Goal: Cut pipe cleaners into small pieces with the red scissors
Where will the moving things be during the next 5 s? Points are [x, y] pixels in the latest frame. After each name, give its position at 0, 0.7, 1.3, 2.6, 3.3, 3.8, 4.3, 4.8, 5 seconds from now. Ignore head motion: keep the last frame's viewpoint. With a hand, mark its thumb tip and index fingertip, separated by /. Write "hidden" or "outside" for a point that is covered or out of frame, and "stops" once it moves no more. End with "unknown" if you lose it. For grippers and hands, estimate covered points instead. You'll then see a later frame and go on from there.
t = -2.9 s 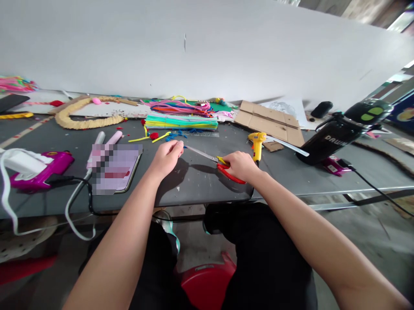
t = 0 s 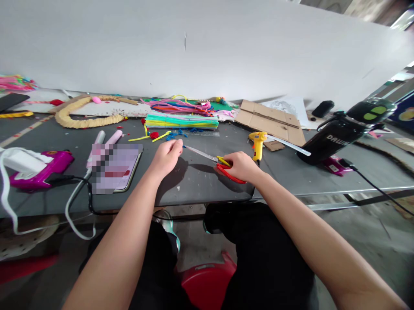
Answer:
red and yellow scissors: [217, 159] [217, 160] [218, 158] [217, 159] [220, 153] [209, 138] stops
short blue pipe cleaner piece: [184, 146] [184, 147] [184, 146] [184, 146] [188, 149] [197, 153] [196, 150] [198, 150] [195, 148]
left hand: [183, 141]/[178, 154] [183, 141]/[178, 155] [182, 140]/[178, 154] [182, 141]/[176, 155] [186, 144]/[179, 157] [196, 146]/[191, 159] [195, 144]/[191, 158] [199, 149]/[197, 153] [193, 146]/[192, 151]
right hand: [218, 167]/[229, 170] [219, 168]/[230, 170] [216, 167]/[231, 170] [217, 167]/[230, 170] [215, 164]/[229, 167] [198, 151]/[200, 155] [198, 152]/[200, 157] [197, 152]/[201, 156] [203, 151]/[208, 157]

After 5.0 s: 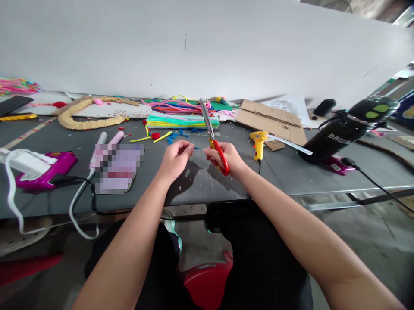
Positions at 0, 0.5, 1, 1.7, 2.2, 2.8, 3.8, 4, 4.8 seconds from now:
red and yellow scissors: [213, 138] [215, 154] [214, 155] [215, 154] [215, 155] [215, 155] [217, 154] [216, 158] [221, 161]
short blue pipe cleaner piece: [196, 148] [182, 143] [182, 143] [181, 143] [181, 143] [182, 144] [177, 143] [179, 139] [198, 150]
left hand: [194, 146]/[193, 151] [179, 142]/[179, 146] [179, 142]/[179, 146] [179, 141]/[178, 146] [178, 140]/[178, 146] [179, 141]/[177, 149] [174, 139]/[171, 152] [177, 135]/[176, 149] [200, 150]/[196, 157]
right hand: [204, 151]/[210, 157] [216, 163]/[228, 164] [215, 164]/[227, 166] [215, 164]/[229, 165] [216, 165]/[228, 165] [217, 165]/[229, 165] [218, 166]/[225, 165] [220, 163]/[224, 162] [200, 150]/[199, 155]

